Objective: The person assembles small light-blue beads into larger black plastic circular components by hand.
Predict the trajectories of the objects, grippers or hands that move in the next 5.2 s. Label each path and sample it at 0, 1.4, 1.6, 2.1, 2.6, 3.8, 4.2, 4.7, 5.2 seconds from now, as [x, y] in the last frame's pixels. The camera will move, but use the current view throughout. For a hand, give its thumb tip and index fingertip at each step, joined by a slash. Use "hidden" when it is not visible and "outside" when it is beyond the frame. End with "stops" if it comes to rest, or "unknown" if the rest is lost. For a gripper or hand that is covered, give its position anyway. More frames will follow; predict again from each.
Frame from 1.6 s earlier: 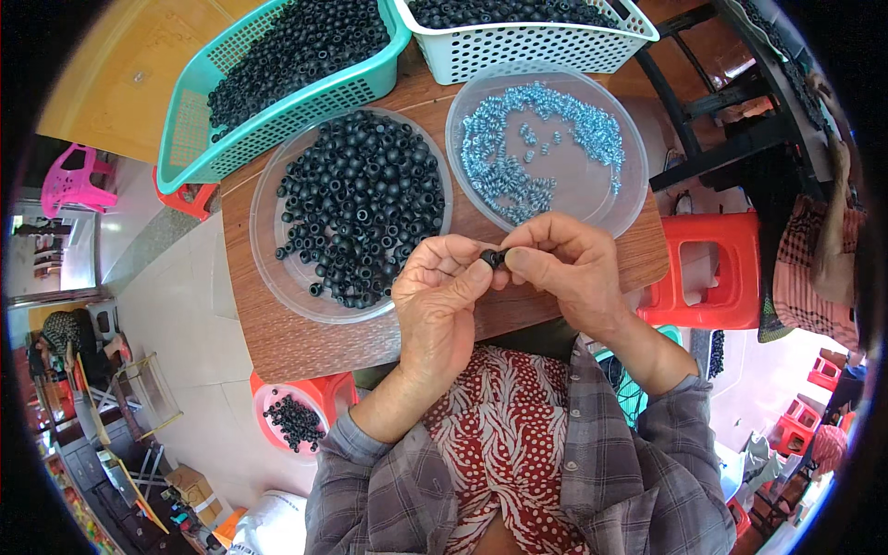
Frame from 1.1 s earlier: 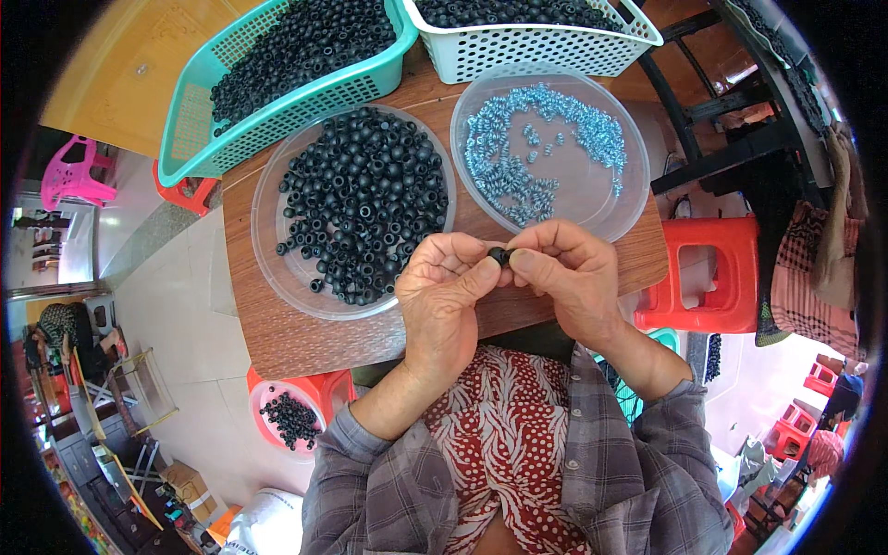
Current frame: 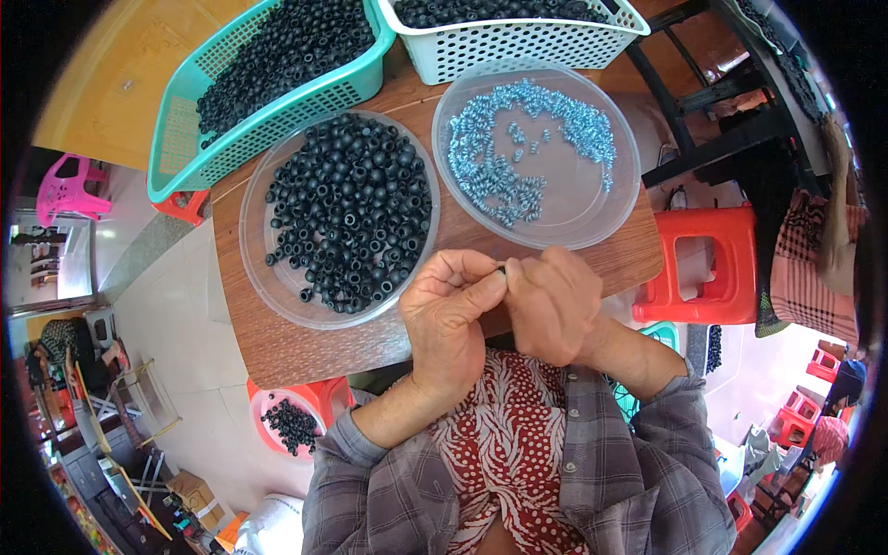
handful of black plastic components: hidden hidden hidden [274, 243] [290, 270] [342, 286] hidden hidden hidden
left hand: [493, 282]/[481, 268] [300, 282]/[307, 262] [304, 276]/[311, 258] [259, 252]/[269, 236] [267, 271]/[280, 241] [328, 287]/[314, 257] [305, 275]/[296, 251] [289, 240]/[285, 208] [310, 240]/[301, 205]
right hand: [515, 287]/[519, 266] [580, 38]/[578, 18] [564, 67]/[561, 47] [493, 167]/[485, 153] [333, 254]/[319, 235] [343, 310]/[339, 284] [346, 282]/[336, 282] [357, 252]/[348, 260] [361, 245]/[352, 251]

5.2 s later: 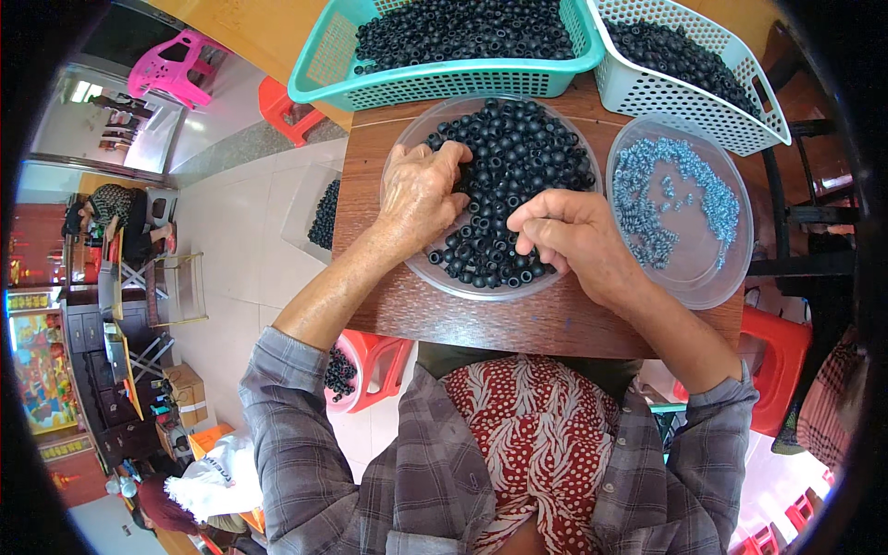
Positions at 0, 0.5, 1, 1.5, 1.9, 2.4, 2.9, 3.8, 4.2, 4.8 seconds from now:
handful of black plastic components: hidden hidden [573, 196] [582, 226] [582, 230] [578, 264] [608, 265] [589, 261] [561, 259] [585, 272]
left hand: [458, 201]/[465, 165] [465, 220]/[456, 162] [480, 217]/[489, 182] [507, 213]/[498, 187] [491, 211]/[484, 187] [566, 271]/[577, 222] [438, 198]/[427, 175] [461, 185]/[465, 155] [525, 255]/[532, 207] [471, 177]/[501, 149]
right hand: [526, 228]/[512, 230] [526, 209]/[512, 217] [570, 186]/[553, 191] [563, 204]/[547, 209] [560, 206]/[546, 211] [569, 229]/[553, 244] [605, 232]/[586, 247] [575, 229]/[563, 242] [549, 227]/[536, 243] [567, 244]/[560, 250]

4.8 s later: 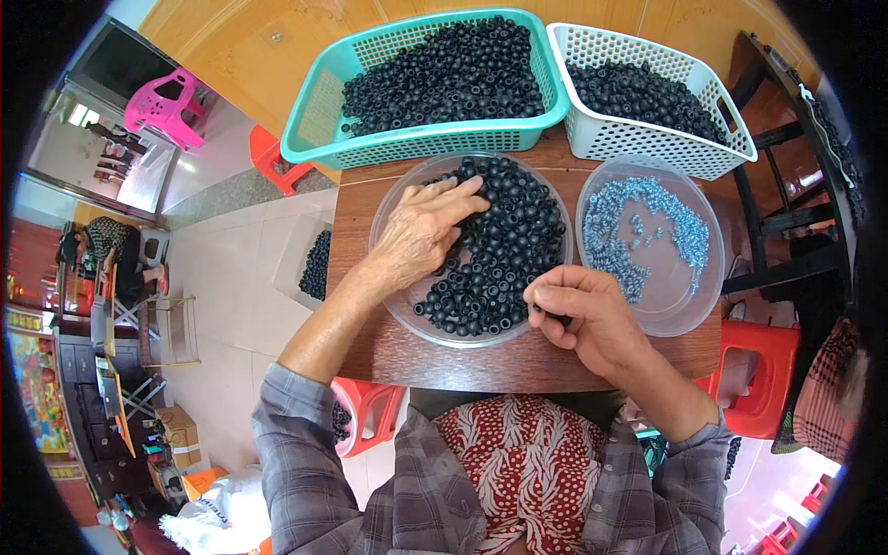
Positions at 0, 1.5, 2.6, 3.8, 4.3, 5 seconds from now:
handful of black plastic components: [558, 315] [574, 323] [583, 328] [554, 373] [598, 353] [739, 136]
left hand: [453, 233]/[479, 205] [423, 251]/[436, 221] [415, 299]/[428, 274] [538, 369]/[542, 323] [425, 296]/[427, 272] [414, 289]/[429, 267]
right hand: [540, 292]/[535, 297] [563, 292]/[552, 311] [574, 300]/[558, 313] [528, 344]/[518, 345] [591, 326]/[578, 337] [723, 108]/[717, 115]

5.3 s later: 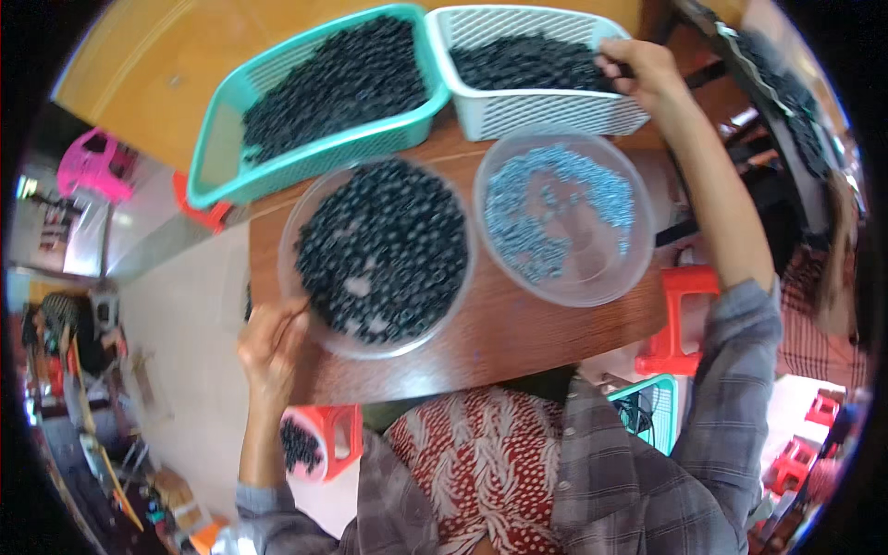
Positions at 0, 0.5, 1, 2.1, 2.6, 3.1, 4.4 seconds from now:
black round hollow plastic shell: hidden hidden hidden [366, 299] [413, 325] [464, 320] [512, 348]
left hand: [301, 320]/[298, 306] [311, 321]/[308, 306] [372, 322]/[391, 287] [371, 311]/[361, 276] [404, 325]/[397, 276] [455, 328]/[444, 300] [507, 352]/[506, 338]
right hand: [599, 46]/[601, 49] [580, 12]/[594, 6] [572, 102]/[572, 92] [511, 264]/[506, 255] [429, 335]/[408, 312] [478, 335]/[479, 309] [581, 234]/[577, 223]

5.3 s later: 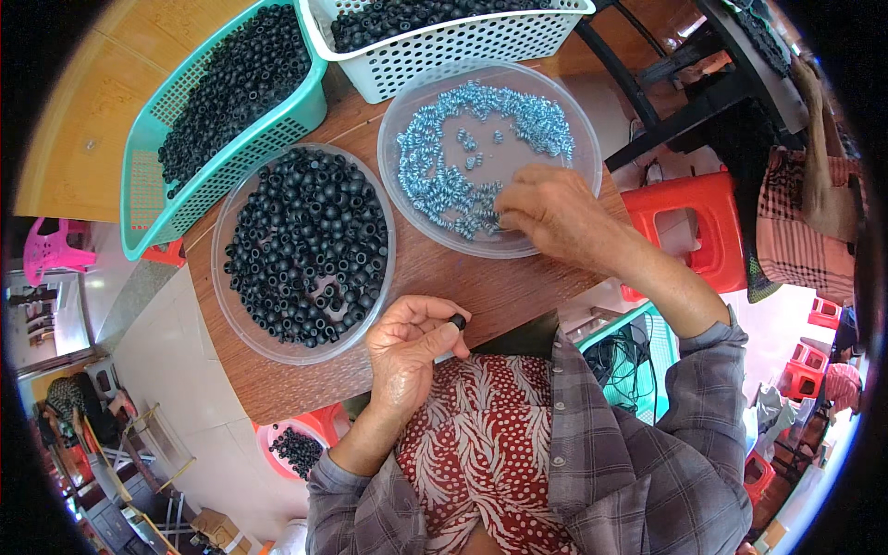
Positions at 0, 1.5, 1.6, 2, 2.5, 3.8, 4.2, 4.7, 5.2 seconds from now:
black round hollow plastic shell: [457, 322] [459, 320] [460, 318] [468, 299] [466, 308] [432, 370] [427, 375] [411, 386] [351, 328]
small light-blue spring-like bead: hidden hidden hidden [478, 290] [471, 308] hidden hidden hidden [355, 328]
small black plastic plug: hidden hidden hidden hidden hidden hidden hidden [315, 317] [376, 328]
left hand: [452, 330]/[447, 312] [454, 326]/[446, 311] [454, 325]/[446, 310] [456, 306]/[450, 286] [452, 314]/[445, 296] [426, 373]/[417, 356] [420, 383]/[416, 367] [406, 392]/[394, 377] [342, 342]/[333, 321]
right hand: [506, 222]/[506, 214] [492, 221]/[499, 217] [494, 220]/[500, 216] [491, 298]/[490, 285] [485, 320]/[475, 304] [352, 348]/[333, 335] [309, 336]/[308, 331] [328, 323]/[323, 312] [393, 334]/[377, 326]

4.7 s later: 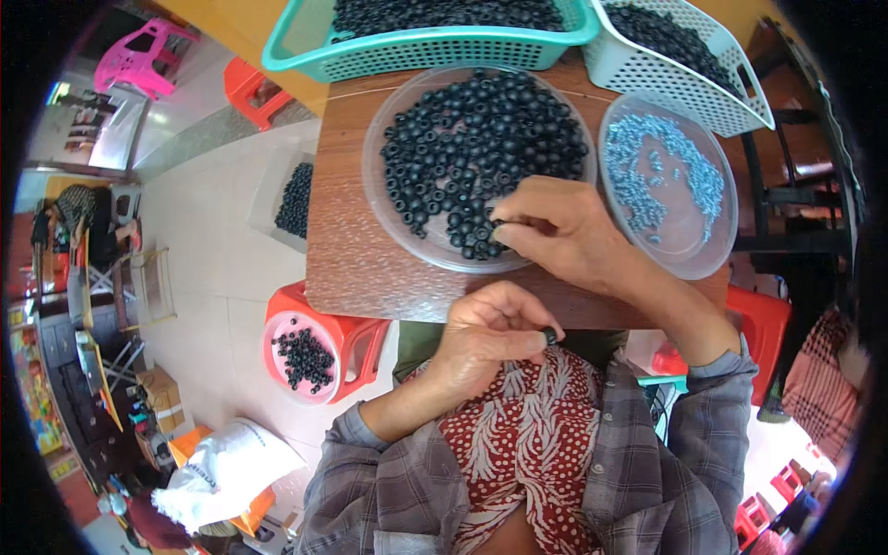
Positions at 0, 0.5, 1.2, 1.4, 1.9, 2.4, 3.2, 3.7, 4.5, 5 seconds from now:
black round hollow plastic shell: [549, 336] [555, 251] [600, 259] [601, 261] [607, 265] [607, 271] [610, 271] [609, 273] [609, 259] [613, 275]
small light-blue spring-like bead: hidden [559, 254] [602, 261] hidden hidden hidden hidden hidden hidden hidden
small black plastic plug: [497, 225] [573, 264] [623, 257] [617, 263] [623, 269] [616, 275] [617, 274] [618, 267] [618, 257] hidden
left hand: [540, 340]/[537, 320] [543, 260]/[539, 236] [589, 264]/[582, 243] [590, 263]/[583, 246] [597, 271]/[588, 252] [597, 278]/[586, 258] [599, 276]/[586, 256] [599, 279]/[588, 255] [592, 265]/[582, 240] [600, 277]/[590, 256]
right hand: [507, 237]/[508, 224] [579, 278]/[581, 263] [623, 273]/[630, 251] [624, 281]/[625, 259] [623, 282]/[632, 269] [616, 289]/[631, 277] [619, 292]/[637, 272] [609, 288]/[635, 263] [619, 279]/[641, 254] [613, 298]/[641, 263]

